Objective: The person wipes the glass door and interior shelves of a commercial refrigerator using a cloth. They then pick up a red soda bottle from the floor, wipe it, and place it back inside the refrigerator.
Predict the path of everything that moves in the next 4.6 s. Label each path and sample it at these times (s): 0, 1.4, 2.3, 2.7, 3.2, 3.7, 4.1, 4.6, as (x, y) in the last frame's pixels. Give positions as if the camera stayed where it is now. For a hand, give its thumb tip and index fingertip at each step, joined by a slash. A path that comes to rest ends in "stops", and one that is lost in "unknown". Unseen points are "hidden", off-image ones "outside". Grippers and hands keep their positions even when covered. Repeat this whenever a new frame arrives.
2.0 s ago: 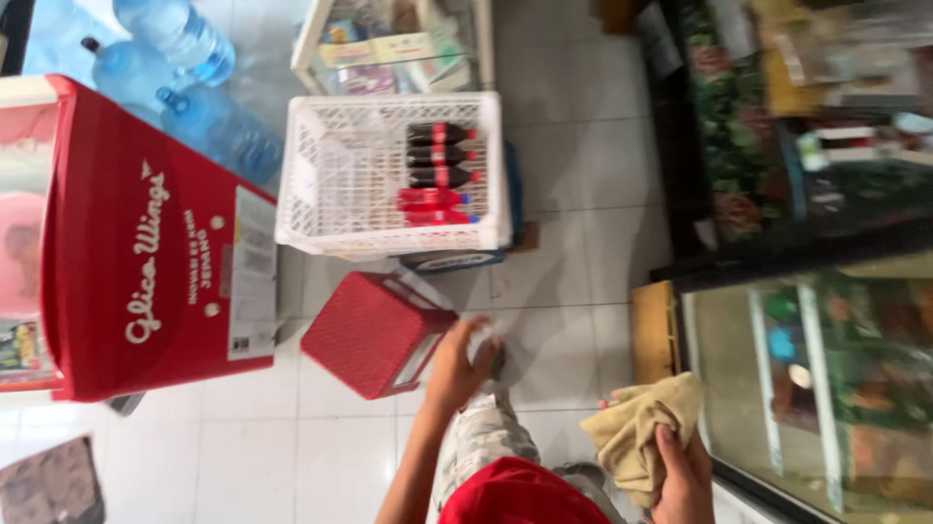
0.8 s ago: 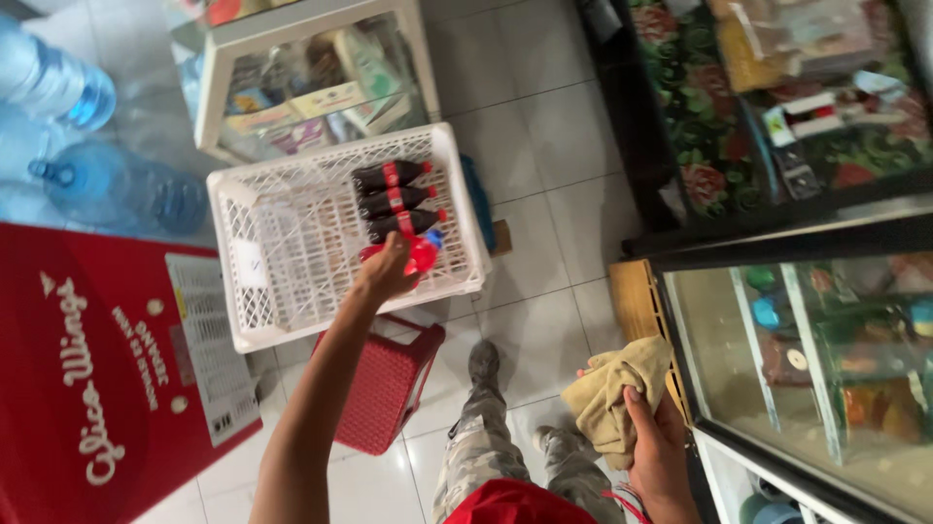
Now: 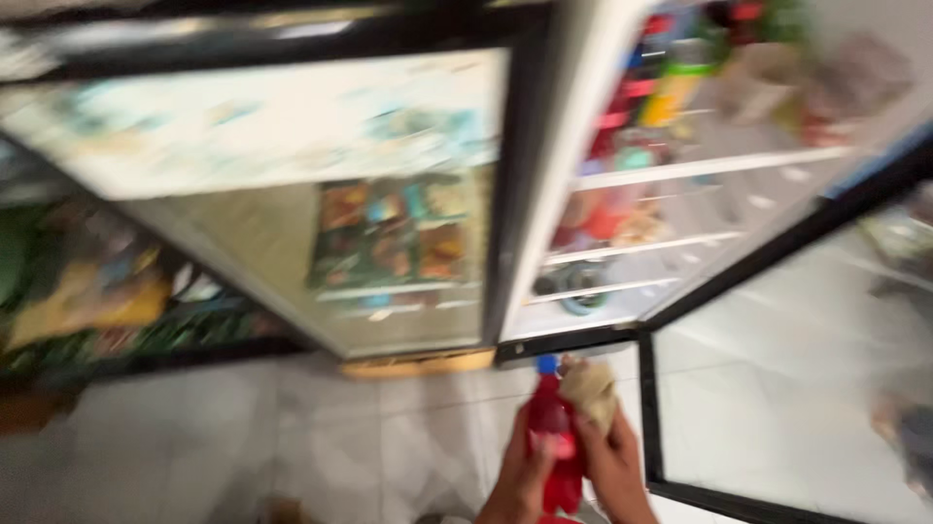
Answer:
red soda bottle with blue cap: (551, 429) (923, 218) (917, 310) (918, 250) (899, 260) (820, 279) (844, 335) outside
beige cloth: (590, 393) (700, 342) (801, 367) (812, 385) (748, 359) (749, 352) (814, 399) (735, 351)
left hand: (545, 440)/(547, 399) (729, 271)/(728, 270) (716, 377)/(713, 386) (712, 345)/(723, 329) (703, 383)/(746, 339) (673, 381)/(695, 362) (697, 429)/(712, 431) (750, 328)/(733, 316)
right hand: (582, 414)/(581, 380) (703, 345)/(733, 320) (852, 400)/(835, 372) (889, 430)/(843, 344) (751, 341)/(762, 333) (745, 342)/(750, 337) (854, 381)/(785, 351) (766, 343)/(745, 315)

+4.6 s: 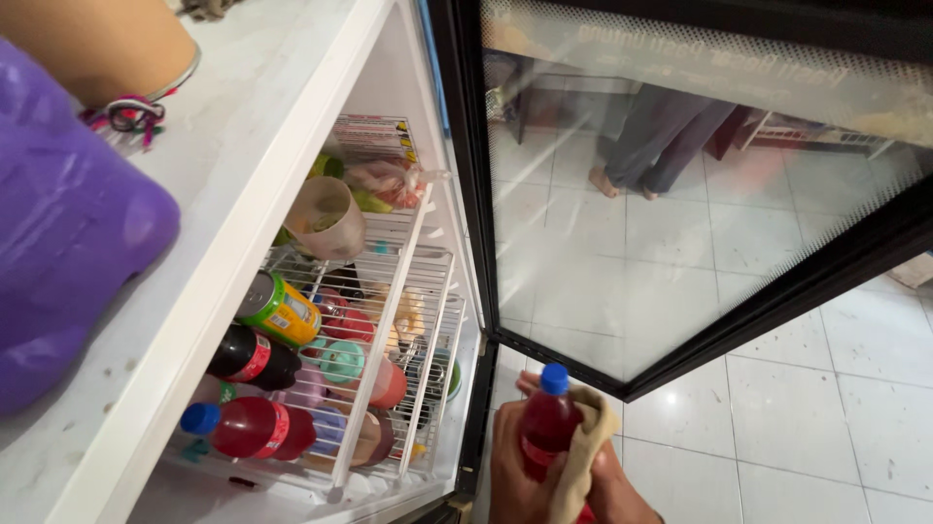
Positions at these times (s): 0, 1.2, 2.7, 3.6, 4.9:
red soda bottle with blue cap: (551, 434) (531, 429) (651, 362) (828, 292) (699, 261)
beige cloth: (586, 448) (561, 395) (720, 312) (762, 357) (716, 250)
left hand: (571, 444)/(551, 408) (545, 422)/(526, 399) (649, 365)/(637, 341) (784, 301)/(766, 271) (748, 263)/(695, 248)
right hand: (590, 440)/(553, 390) (568, 400)/(541, 374) (721, 353)/(695, 322) (701, 330)/(669, 341) (709, 259)/(702, 254)

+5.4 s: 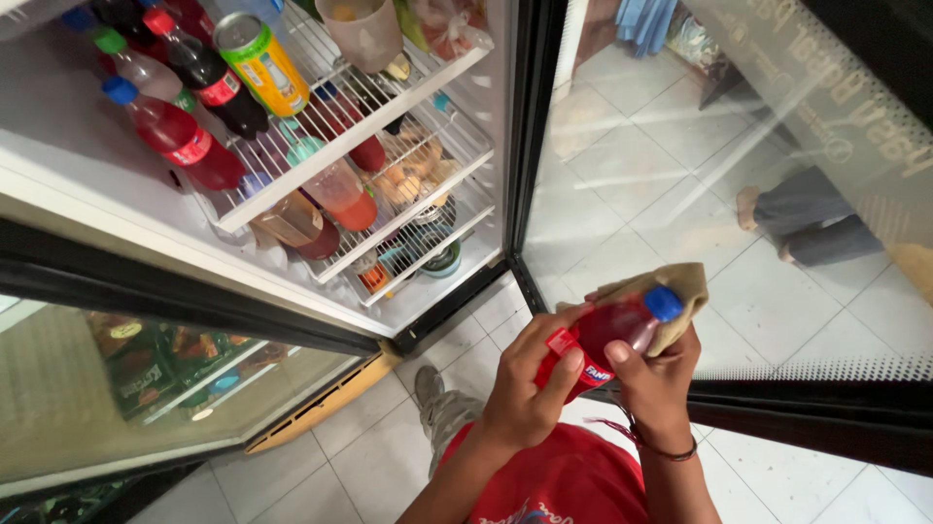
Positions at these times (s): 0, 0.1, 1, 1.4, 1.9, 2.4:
red soda bottle with blue cap: (602, 342) (603, 350) (608, 386) (552, 333) (505, 300) (497, 313)
beige cloth: (668, 298) (671, 302) (631, 313) (697, 317) (512, 376) (527, 323)
left hand: (585, 358)/(581, 311) (581, 364)/(574, 320) (580, 393)/(619, 414) (524, 338)/(570, 363) (497, 331)/(508, 305) (491, 329)/(518, 336)
right hand: (611, 338)/(621, 290) (617, 351)/(620, 300) (659, 376)/(615, 324) (690, 336)/(686, 285) (525, 394)/(493, 359) (521, 338)/(511, 300)

